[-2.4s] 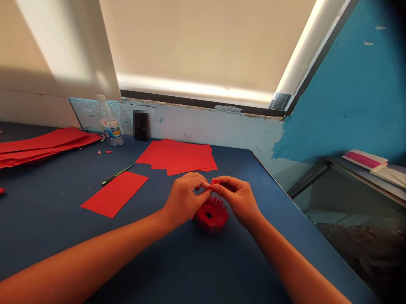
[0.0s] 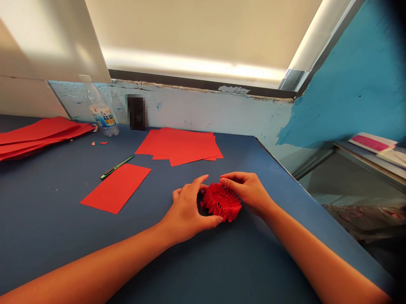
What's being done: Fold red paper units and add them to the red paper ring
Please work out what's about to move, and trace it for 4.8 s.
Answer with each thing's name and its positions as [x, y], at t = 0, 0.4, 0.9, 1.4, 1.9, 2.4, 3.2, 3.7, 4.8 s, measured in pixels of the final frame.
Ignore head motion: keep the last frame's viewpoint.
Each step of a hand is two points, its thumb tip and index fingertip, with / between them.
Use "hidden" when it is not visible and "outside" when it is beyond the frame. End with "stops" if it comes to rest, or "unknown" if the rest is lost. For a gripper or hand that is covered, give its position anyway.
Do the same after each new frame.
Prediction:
red paper ring: [221, 203] [221, 202] [222, 202] [222, 203] [222, 204] [220, 201] [210, 194] [209, 197] [204, 206]
left hand: [221, 219]/[208, 177] [221, 219]/[209, 178] [222, 219]/[209, 178] [220, 218]/[209, 177] [222, 223]/[210, 178] [223, 225]/[211, 176] [214, 189]/[218, 179] [214, 197]/[217, 182] [198, 174]/[211, 180]
right hand: [222, 180]/[220, 179] [221, 182]/[219, 181] [222, 179]/[220, 181] [222, 182]/[221, 181] [221, 188]/[218, 188] [221, 186]/[220, 185] [219, 179]/[218, 176] [218, 181]/[215, 178] [213, 187]/[207, 176]

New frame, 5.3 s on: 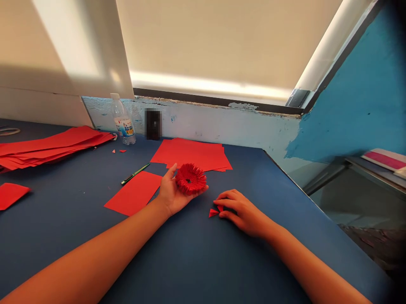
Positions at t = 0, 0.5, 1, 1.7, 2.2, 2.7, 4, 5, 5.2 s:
red paper ring: [190, 179] [205, 195] [212, 200] [216, 203] [216, 203] [217, 206] [216, 205] [216, 206] [214, 207]
folded red paper unit: [219, 208] [231, 196] [231, 189] [227, 185] [227, 186] [229, 187] [227, 188] [225, 189] hidden
left hand: [181, 165]/[193, 168] [199, 176]/[212, 181] [203, 179]/[218, 185] [203, 178]/[224, 189] [205, 179]/[223, 191] [209, 180]/[223, 191] [209, 179]/[223, 191] [214, 184]/[227, 191] [218, 196]/[225, 190]
right hand: [219, 214]/[211, 206] [236, 189]/[236, 194] [232, 191]/[232, 189] [232, 187]/[230, 182] [230, 188]/[228, 184] [229, 190]/[234, 184] [229, 189]/[232, 190] [224, 193]/[227, 188] [222, 194]/[223, 191]

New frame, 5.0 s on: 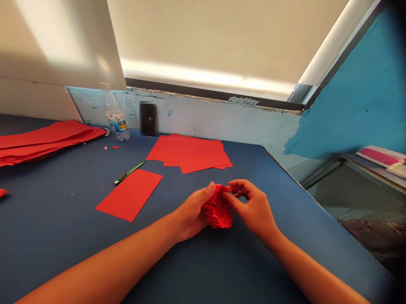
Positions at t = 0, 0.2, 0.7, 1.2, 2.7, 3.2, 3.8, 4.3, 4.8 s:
red paper ring: [218, 207] [216, 208] [212, 199] [195, 185] [218, 204] [218, 204] [213, 199] [209, 194] [212, 197]
folded red paper unit: hidden hidden hidden [212, 215] [234, 185] [236, 187] [229, 192] [228, 188] [227, 185]
left hand: [216, 185]/[230, 191] [221, 197]/[227, 190] [204, 179]/[218, 185] [187, 169]/[199, 171] [208, 180]/[227, 190] [209, 180]/[228, 190] [203, 178]/[219, 185] [197, 176]/[214, 182] [200, 177]/[217, 183]
right hand: [225, 193]/[228, 187] [223, 194]/[225, 191] [224, 191]/[219, 182] [215, 211]/[211, 195] [239, 182]/[232, 183] [239, 181]/[234, 186] [226, 197]/[217, 198] [229, 194]/[224, 193] [228, 189]/[223, 185]

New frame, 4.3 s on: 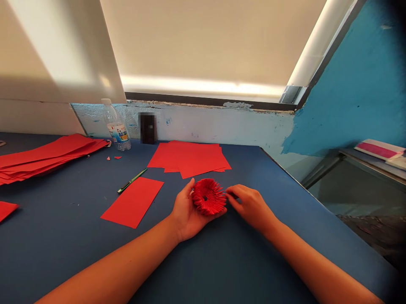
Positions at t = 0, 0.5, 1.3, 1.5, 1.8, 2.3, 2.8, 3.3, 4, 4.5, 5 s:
red paper ring: [209, 197] [211, 199] [216, 202] [217, 202] [216, 203] stops
left hand: [195, 180]/[212, 184] [199, 181]/[215, 186] [203, 181]/[224, 186] [203, 181]/[226, 189] [204, 181]/[226, 190] [206, 182]/[225, 191] [207, 182]/[226, 191] [204, 181]/[225, 193] [204, 181]/[227, 195] stops
right hand: [228, 195]/[223, 195] [227, 191]/[222, 187] [233, 185]/[231, 183] [233, 185]/[231, 184] [232, 185]/[230, 184] [231, 187]/[229, 183] [229, 188]/[229, 185] [230, 190]/[229, 185] [230, 191]/[229, 186] stops

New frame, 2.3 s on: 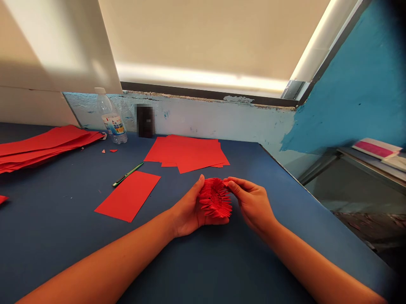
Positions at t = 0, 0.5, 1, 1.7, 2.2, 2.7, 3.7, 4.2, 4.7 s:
left hand: [204, 176]/[224, 185] [205, 177]/[224, 186] [202, 175]/[223, 188] [202, 175]/[225, 190] [205, 176]/[225, 189] [205, 177]/[225, 189] [208, 186]/[218, 187] [209, 183]/[223, 186] [213, 194]/[211, 185]
right hand: [229, 182]/[227, 178] [228, 183]/[227, 180] [228, 185]/[227, 180] [228, 186]/[227, 182] [228, 185]/[226, 181] [227, 185]/[225, 184] [220, 187]/[218, 185] [218, 190]/[214, 184] [222, 193]/[222, 187]

